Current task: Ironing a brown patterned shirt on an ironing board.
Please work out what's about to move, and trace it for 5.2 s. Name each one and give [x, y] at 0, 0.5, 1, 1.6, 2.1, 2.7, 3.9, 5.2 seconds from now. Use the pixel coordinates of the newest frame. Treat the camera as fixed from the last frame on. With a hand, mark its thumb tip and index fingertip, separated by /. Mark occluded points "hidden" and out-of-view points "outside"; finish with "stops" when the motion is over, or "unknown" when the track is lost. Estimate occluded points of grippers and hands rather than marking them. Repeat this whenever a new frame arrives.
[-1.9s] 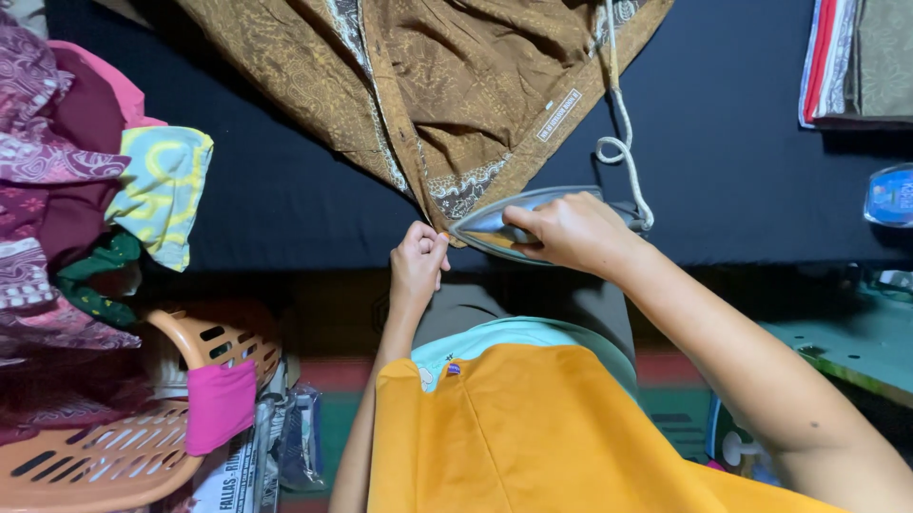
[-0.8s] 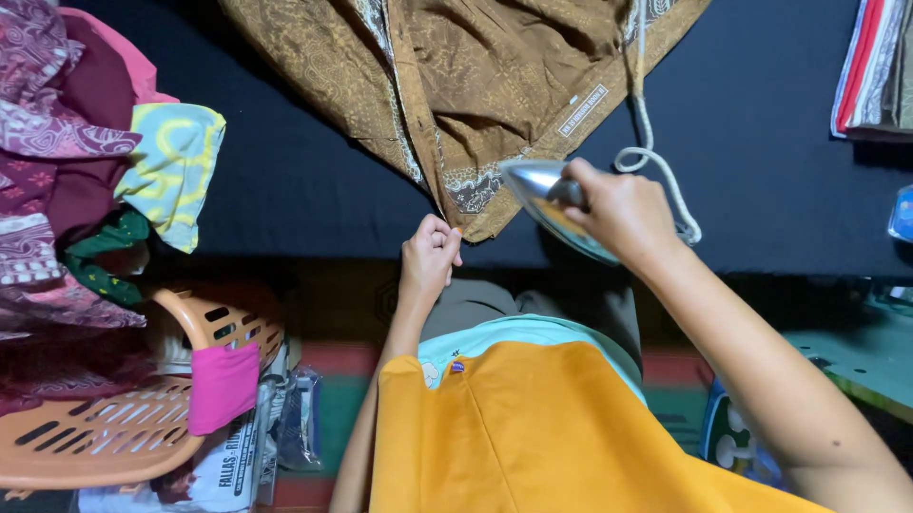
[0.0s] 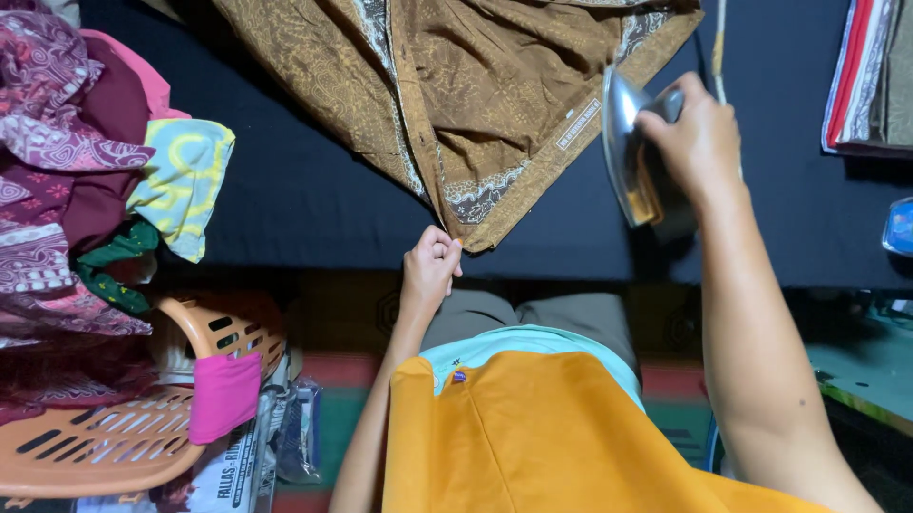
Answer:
silver and grey clothes iron: [639, 150] [556, 235] [653, 142] [660, 143] [615, 162] [570, 231] [692, 177] [910, 99]
brown patterned shirt: [435, 83] [435, 83] [432, 70] [422, 62] [426, 61] [421, 64] [444, 9] [418, 30]
left hand: [457, 245]/[452, 254] [457, 248]/[454, 254] [462, 250]/[455, 258] [457, 249]/[450, 256] [453, 247]/[451, 251] [452, 246]/[450, 250] [452, 243]/[450, 247] [524, 270]/[529, 274]
right hand: [646, 121]/[668, 104] [555, 245]/[559, 214] [665, 109]/[693, 94] [667, 113]/[689, 98] [596, 134]/[616, 113] [556, 243]/[549, 208] [689, 148]/[710, 135] [544, 191]/[518, 165]

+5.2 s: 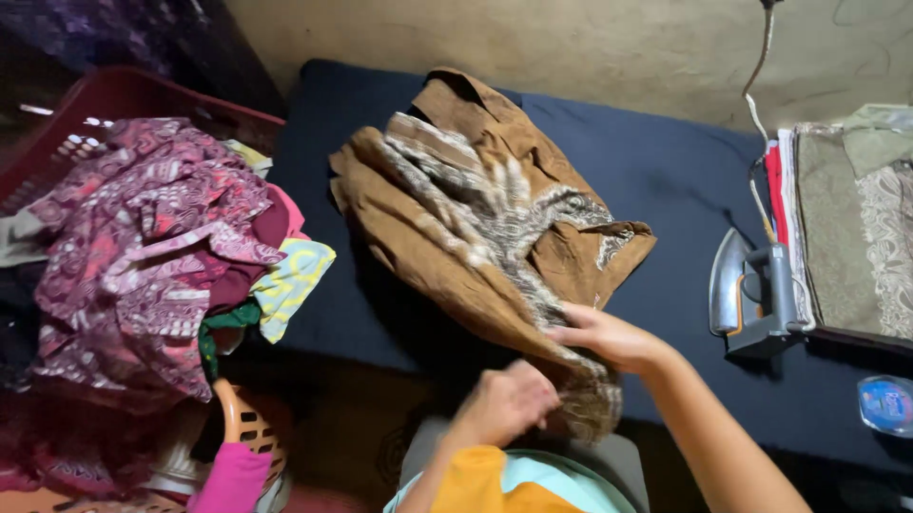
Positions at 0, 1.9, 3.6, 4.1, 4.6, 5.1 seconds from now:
brown patterned shirt: [478, 228] [614, 266] [386, 175] [451, 122] [526, 60] [495, 223]
left hand: [540, 398]/[543, 403] [407, 200]/[406, 203] unknown
right hand: [555, 339]/[535, 320] outside/[902, 253] [532, 363]/[518, 351] unknown

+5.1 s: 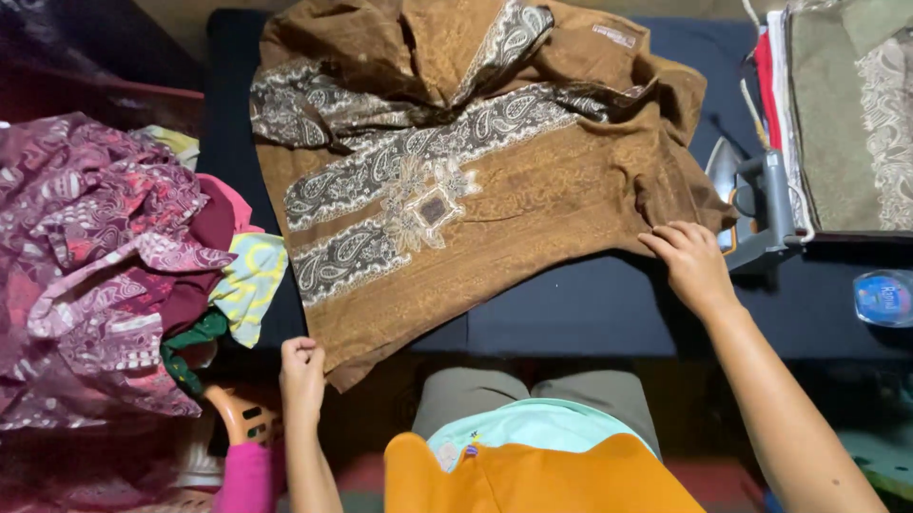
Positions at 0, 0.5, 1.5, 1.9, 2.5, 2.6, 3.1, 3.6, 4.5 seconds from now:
silver and grey clothes iron: [750, 207] [750, 207] [750, 207] [750, 207] [750, 207] [750, 207] [825, 230] [627, 194] [558, 208]
brown patterned shirt: [471, 171] [502, 169] [494, 164] [507, 169] [496, 191] [501, 188] [507, 182] [497, 168] [494, 175]
left hand: [320, 348]/[313, 342] [319, 311]/[317, 314] [323, 199]/[305, 200] [309, 193]/[294, 183] [297, 202]/[292, 198] [305, 203]/[301, 195] [299, 192]/[303, 198] [287, 183]/[291, 186] [284, 182]/[290, 184]
right hand: [659, 250]/[644, 236] [544, 273]/[535, 248] [362, 357]/[373, 354] [425, 323]/[418, 315] [715, 260]/[717, 248] [788, 232]/[801, 216] [859, 218]/[895, 222] [641, 186]/[671, 175] [565, 224]/[574, 200]

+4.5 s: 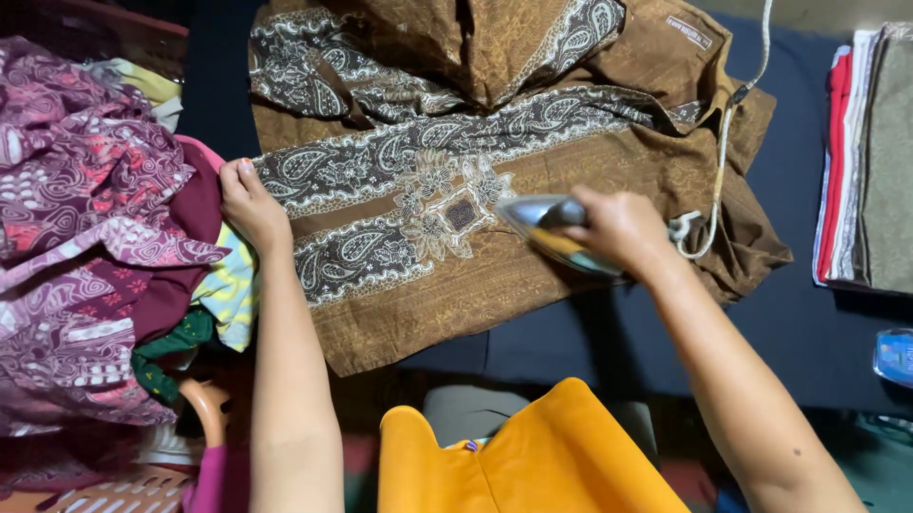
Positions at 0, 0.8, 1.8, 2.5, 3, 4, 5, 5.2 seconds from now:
silver and grey clothes iron: [571, 235] [512, 181] [484, 283] [416, 259] [391, 223] [331, 176] [582, 183] [501, 222]
brown patterned shirt: [492, 171] [495, 176] [510, 162] [503, 142] [503, 142] [503, 142] [495, 153] [487, 148]
left hand: [242, 164]/[251, 165] [500, 314]/[497, 305] [326, 312]/[311, 316] [289, 193]/[256, 178] [276, 177]/[251, 135] [242, 182]/[227, 157] [264, 136]/[258, 145] [258, 142]/[252, 149]
right hand: [567, 233]/[579, 206] [487, 170]/[511, 149] [475, 285]/[472, 259] [413, 261]/[412, 237] [389, 227]/[395, 200] [321, 168]/[326, 147] [578, 163]/[607, 147] [521, 216]/[527, 187]

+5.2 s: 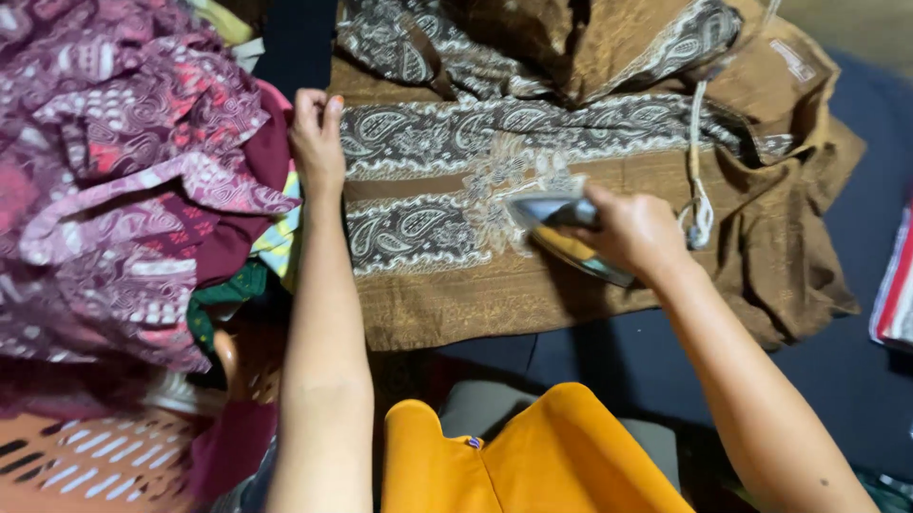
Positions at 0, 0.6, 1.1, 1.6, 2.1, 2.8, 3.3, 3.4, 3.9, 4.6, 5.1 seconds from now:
silver and grey clothes iron: [578, 235] [409, 236] [470, 313] [598, 297] [657, 226] [481, 297] [544, 181] [553, 189] [685, 213] [627, 347] [762, 440]
brown patterned shirt: [571, 157] [558, 164] [564, 176] [565, 183] [566, 186] [573, 189] [574, 177] [578, 175] [577, 167] [566, 169] [564, 166]
right hand: [581, 231]/[594, 204] [404, 217]/[415, 215] [470, 325]/[467, 311] [618, 292]/[629, 278] [661, 203]/[695, 202] [459, 298]/[464, 289] [535, 167]/[560, 146] [547, 175]/[571, 155] [688, 183]/[722, 186] [608, 344]/[638, 330] [763, 411]/[795, 442]

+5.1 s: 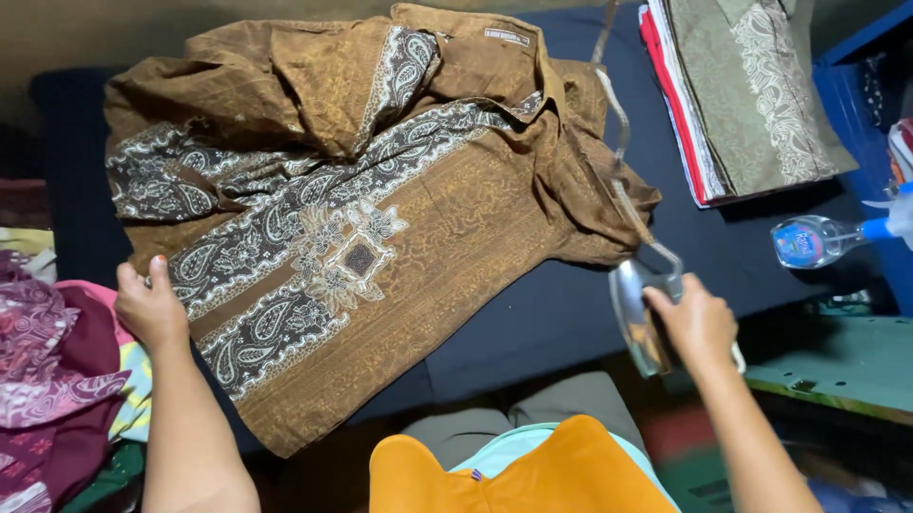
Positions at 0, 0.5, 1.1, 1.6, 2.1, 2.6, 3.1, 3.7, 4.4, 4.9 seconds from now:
silver and grey clothes iron: [649, 316] [663, 197] [681, 201] stops
brown patterned shirt: [371, 200] [425, 197] [474, 227] [463, 240] [502, 236] [472, 219] [453, 237] [434, 237] hidden hidden
left hand: [158, 259]/[144, 278] [381, 382]/[382, 377] [440, 348]/[445, 350] [312, 172]/[328, 177] [253, 57]/[289, 62] [188, 94]/[237, 82] [151, 215]/[184, 208] [59, 219]/[108, 192] unknown
right hand: [646, 291]/[684, 299] [662, 169]/[699, 164] [531, 347]/[548, 313] [533, 458]/[532, 461] [566, 306]/[592, 279] [550, 172]/[560, 144] [536, 166]/[549, 160] [532, 153]/[531, 129] unknown

